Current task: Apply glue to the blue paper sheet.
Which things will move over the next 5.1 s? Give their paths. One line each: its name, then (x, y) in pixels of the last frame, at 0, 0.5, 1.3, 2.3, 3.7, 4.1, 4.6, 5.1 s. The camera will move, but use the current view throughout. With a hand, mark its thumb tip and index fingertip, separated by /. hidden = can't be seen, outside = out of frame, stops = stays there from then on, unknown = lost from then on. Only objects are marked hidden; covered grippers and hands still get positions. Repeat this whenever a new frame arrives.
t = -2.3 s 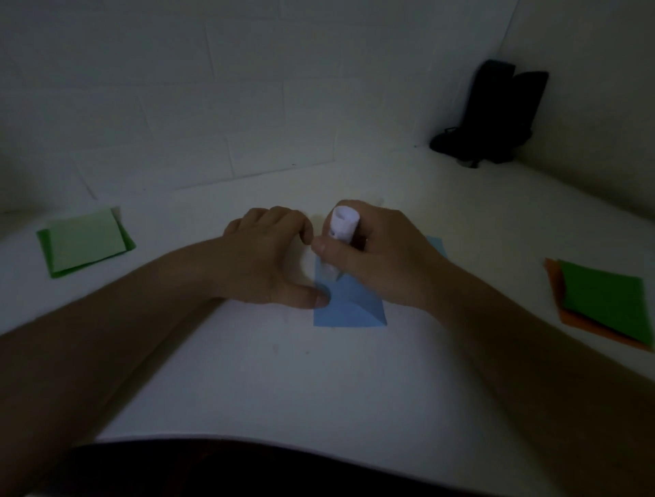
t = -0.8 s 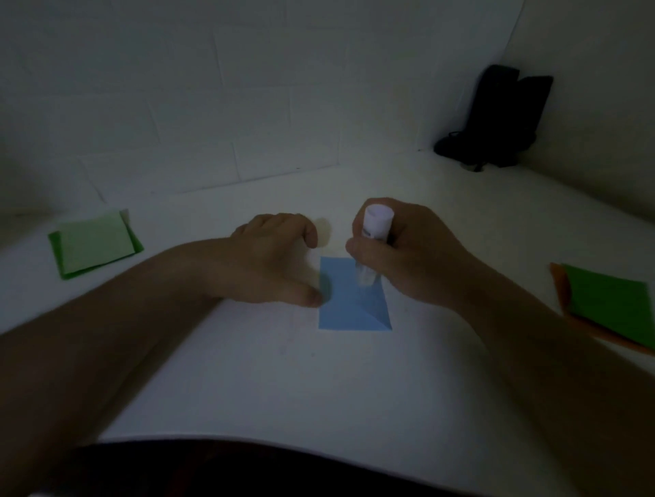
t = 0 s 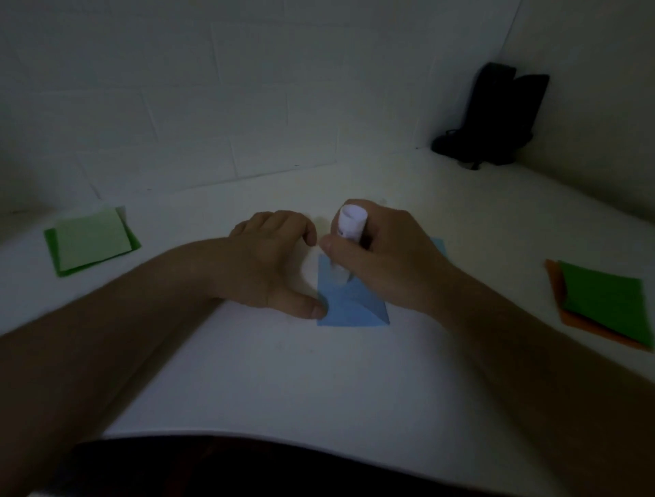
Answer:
white glue stick: (347, 243) (336, 251) (392, 256) (355, 260) (378, 261) (374, 253) (388, 267) (344, 263)
left hand: (319, 312)/(313, 246) (321, 312)/(325, 255) (319, 314)/(323, 256) (317, 318)/(322, 255) (314, 325)/(323, 257) (314, 323)/(322, 257) (311, 324)/(324, 259) (324, 283)/(326, 253)
right hand: (321, 236)/(342, 247) (312, 248)/(330, 249) (368, 255)/(390, 260) (332, 264)/(356, 265) (353, 264)/(369, 268) (350, 255)/(364, 258) (368, 275)/(383, 271) (325, 266)/(346, 270)

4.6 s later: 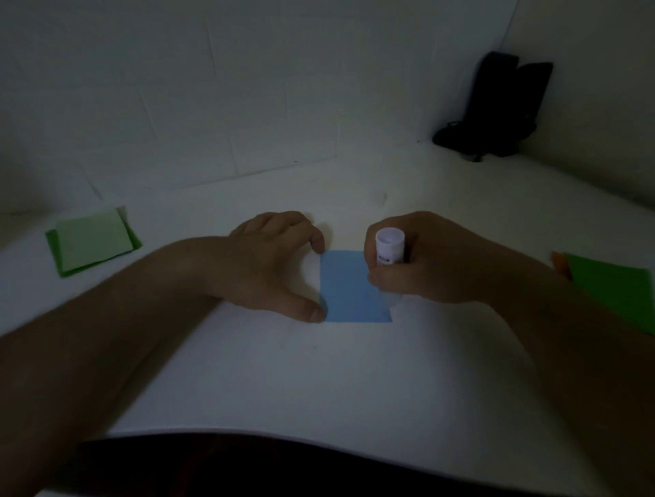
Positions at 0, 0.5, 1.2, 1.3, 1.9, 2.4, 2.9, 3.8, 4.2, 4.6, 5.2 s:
white glue stick: (391, 261) (346, 259) (336, 264) (326, 271) (392, 261) (372, 266) (363, 262) (332, 270) (390, 273) (356, 275) (377, 255)
left hand: (314, 320)/(326, 255) (326, 279)/(328, 249) (318, 275)/(325, 247) (312, 277)/(321, 240) (326, 279)/(323, 248) (325, 280)/(323, 248) (326, 281)/(325, 248) (319, 281)/(326, 240) (327, 280)/(323, 249) stops
right hand: (370, 270)/(386, 266) (327, 261)/(348, 265) (316, 269)/(338, 270) (307, 276)/(323, 275) (365, 267)/(387, 267) (349, 275)/(360, 275) (345, 265)/(358, 270) (310, 277)/(321, 275) (368, 287)/(370, 292) (334, 281)/(339, 283) (358, 262)/(365, 269)

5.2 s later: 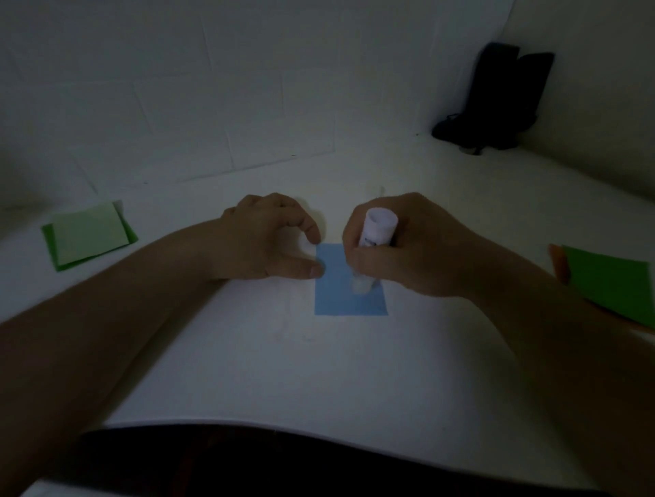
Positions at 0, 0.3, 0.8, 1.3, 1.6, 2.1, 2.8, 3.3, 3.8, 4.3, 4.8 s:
white glue stick: (372, 247) (340, 266) (327, 269) (381, 271) (378, 259) (411, 233) (397, 226) (389, 259) (400, 252) (392, 256) (380, 261)
right hand: (351, 254)/(359, 262) (320, 270)/(329, 275) (306, 273)/(318, 278) (358, 292)/(355, 296) (360, 275)/(357, 271) (386, 246)/(391, 247) (370, 231)/(375, 235) (365, 263)/(369, 270) (376, 264)/(380, 269) (384, 282)/(371, 274) (373, 280)/(368, 263)

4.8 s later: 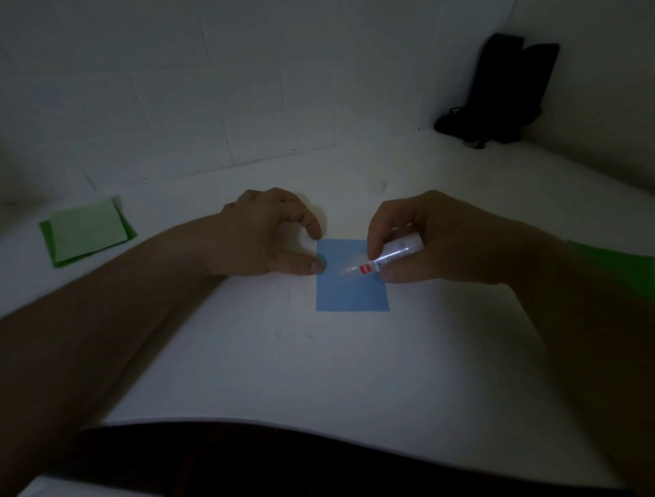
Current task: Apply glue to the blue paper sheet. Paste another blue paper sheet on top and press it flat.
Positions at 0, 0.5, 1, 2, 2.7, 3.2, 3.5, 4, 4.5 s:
white glue stick: (383, 256) (380, 254) (387, 239) (396, 204) (368, 226) (363, 230) (361, 226) (438, 142) (421, 172)
blue paper sheet: (432, 263) (432, 263) (432, 263) (432, 263) (432, 263) (432, 263) (432, 263) (432, 263) (457, 226)
left hand: (322, 269)/(321, 238) (323, 267)/(321, 238) (322, 266)/(320, 238) (323, 267)/(321, 236) (324, 268)/(321, 237) (321, 268)/(320, 239) (323, 271)/(320, 239) (316, 214)/(301, 221) (414, 217)/(390, 209)
right hand: (376, 276)/(370, 258) (367, 273)/(357, 253) (393, 254)/(366, 237) (388, 216)/(380, 170) (344, 204)/(368, 220) (356, 252)/(354, 228) (353, 240)/(351, 215) (435, 149)/(459, 138) (410, 184)/(427, 159)

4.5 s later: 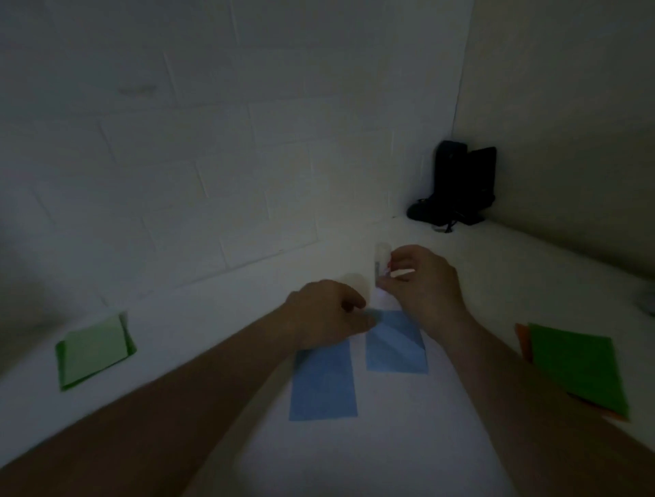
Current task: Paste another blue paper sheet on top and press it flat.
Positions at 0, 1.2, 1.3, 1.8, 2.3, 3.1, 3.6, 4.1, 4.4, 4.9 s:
blue paper sheet: (395, 341) (283, 343) (275, 346) (289, 344) (293, 382) (293, 393) (289, 395) stops
left hand: (378, 316)/(362, 305) (291, 326)/(299, 296) (288, 346)/(302, 291) (303, 356)/(309, 326) (304, 378)/(313, 337) (302, 389)/(315, 346) (307, 389)/(313, 352) (304, 394)/(303, 361) (304, 401)/(304, 361) (306, 403)/(307, 361)
right hand: (376, 282)/(387, 260) (328, 326)/(323, 301) (330, 342)/(321, 309) (334, 348)/(329, 297) (340, 371)/(328, 307) (342, 386)/(322, 316) (336, 388)/(318, 341) (332, 402)/(331, 358) (332, 403)/(331, 358) (331, 396)/(328, 352)

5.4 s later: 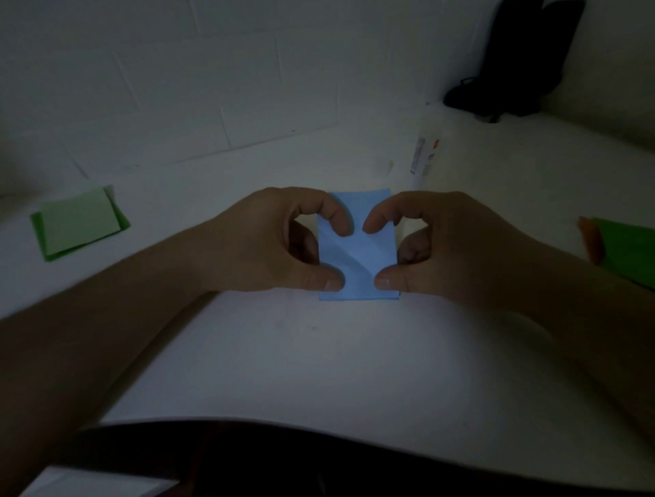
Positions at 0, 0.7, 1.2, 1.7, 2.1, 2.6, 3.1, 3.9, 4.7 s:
left hand: (340, 284)/(345, 235) (337, 288)/(346, 229) (342, 292)/(350, 226) (342, 288)/(353, 224) (340, 289)/(351, 222) (348, 282)/(350, 231) (342, 279)/(347, 232) (349, 271)/(353, 227) (355, 262)/(345, 224)
right hand: (373, 286)/(372, 234) (375, 292)/(372, 236) (362, 286)/(371, 235) (380, 300)/(386, 242) (376, 291)/(390, 243) (361, 283)/(381, 251) (363, 279)/(385, 258) (350, 269)/(371, 254) (349, 259)/(374, 230)

